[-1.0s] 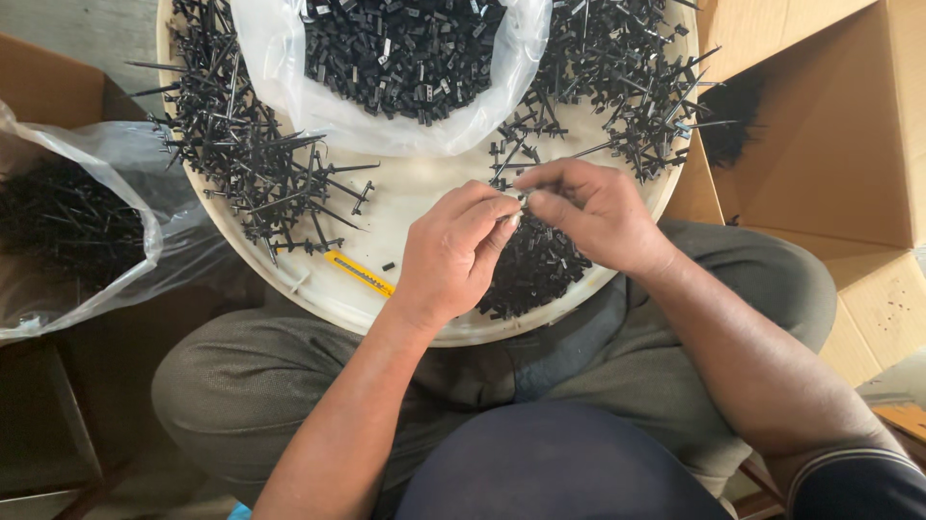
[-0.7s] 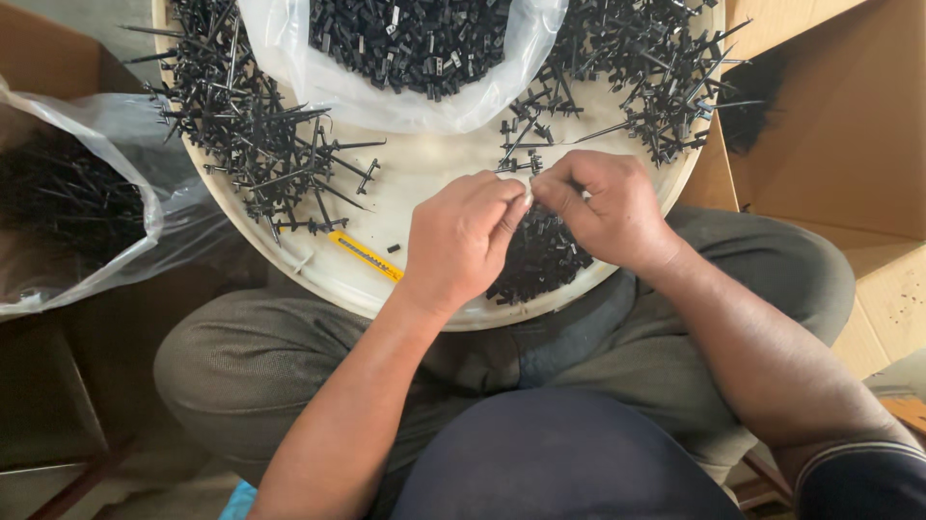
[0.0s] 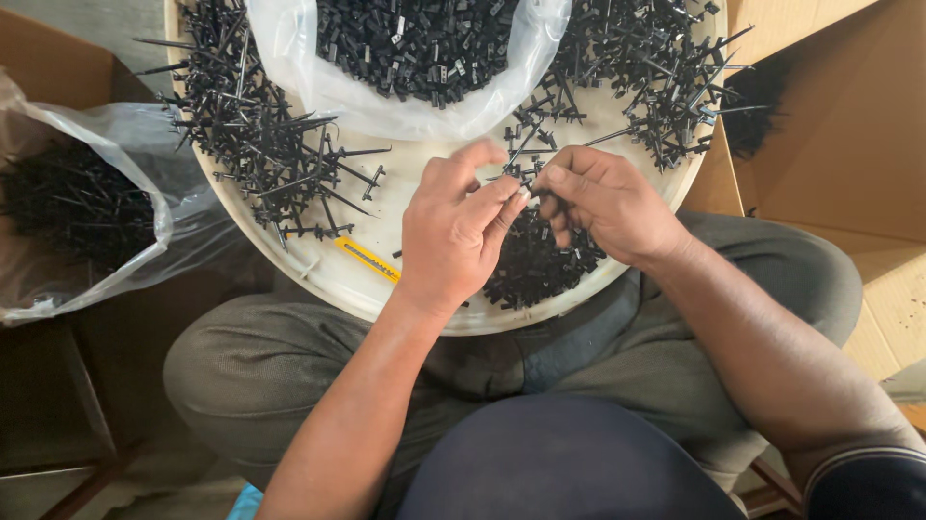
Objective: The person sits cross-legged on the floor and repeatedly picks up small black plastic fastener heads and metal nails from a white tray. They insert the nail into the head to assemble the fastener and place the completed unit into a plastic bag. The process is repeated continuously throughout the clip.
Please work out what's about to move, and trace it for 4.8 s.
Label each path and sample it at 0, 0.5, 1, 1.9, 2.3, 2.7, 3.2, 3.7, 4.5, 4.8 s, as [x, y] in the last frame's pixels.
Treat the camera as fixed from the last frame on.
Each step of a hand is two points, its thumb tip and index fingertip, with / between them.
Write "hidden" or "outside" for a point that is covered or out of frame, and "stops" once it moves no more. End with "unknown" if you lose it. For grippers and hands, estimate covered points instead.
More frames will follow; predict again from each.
black plastic sprue with small heads: [527, 188] [498, 181] [496, 178] [462, 177] [488, 168] hidden hidden hidden hidden hidden
black plastic sprue with small heads: [520, 165] [520, 165] [520, 165] [520, 165] [527, 172] [532, 178] [539, 185] [506, 181] [527, 185] [503, 188]
left hand: [525, 197]/[515, 185] [513, 177]/[488, 200] [507, 177]/[482, 201] [480, 163]/[471, 200] [485, 166]/[490, 165] [535, 200]/[528, 174] [544, 205]/[539, 196] [514, 175]/[508, 184] [522, 183]/[509, 179] [510, 177]/[499, 193]
right hand: [559, 170]/[543, 188] [537, 211]/[557, 201] [564, 190]/[546, 179] [538, 212]/[548, 202] [571, 158]/[555, 163] [576, 174]/[557, 174] [600, 171]/[571, 165] [561, 179]/[553, 167] [565, 169]/[551, 176] [538, 201]/[556, 194]

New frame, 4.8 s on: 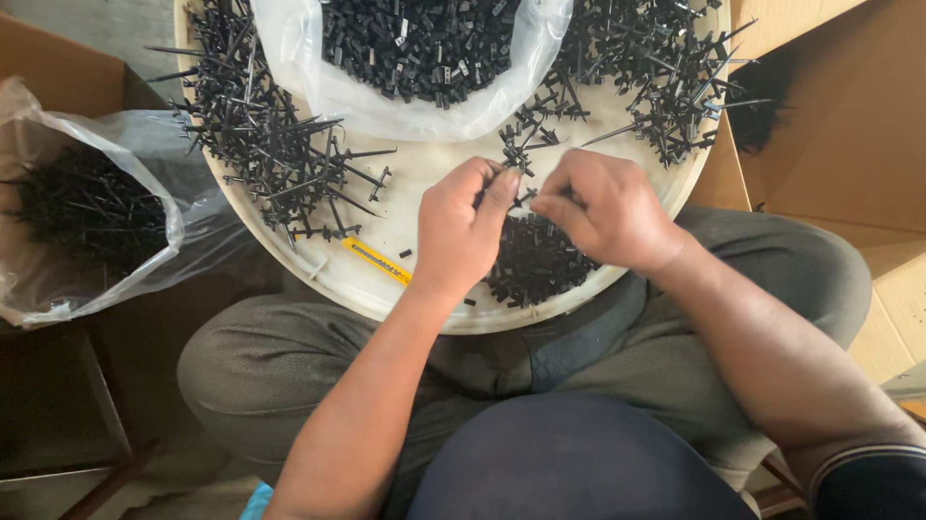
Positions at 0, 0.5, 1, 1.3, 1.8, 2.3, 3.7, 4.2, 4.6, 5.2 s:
black plastic sprue with small heads: [506, 188] [506, 184] [547, 195] [513, 185] [487, 183] [449, 181] hidden hidden hidden hidden
black plastic sprue with small heads: [519, 144] [519, 144] [519, 144] [519, 144] [519, 144] [519, 144] [522, 183] [515, 181] [512, 185] [501, 192]
left hand: [513, 178]/[503, 193] [510, 164]/[501, 177] [546, 199]/[532, 200] [528, 182]/[517, 185] [490, 162]/[491, 190] [459, 146]/[467, 147] [528, 188]/[519, 179] [521, 184]/[515, 185] [525, 185]/[509, 189] [511, 174]/[507, 195]
right hand: [542, 200]/[559, 194] [552, 195]/[547, 176] [553, 166]/[561, 177] [582, 154]/[567, 168] [539, 200]/[551, 197] [573, 175]/[563, 177] [566, 161]/[553, 167] [546, 180]/[551, 171] [589, 132]/[579, 154] [538, 206]/[558, 203]

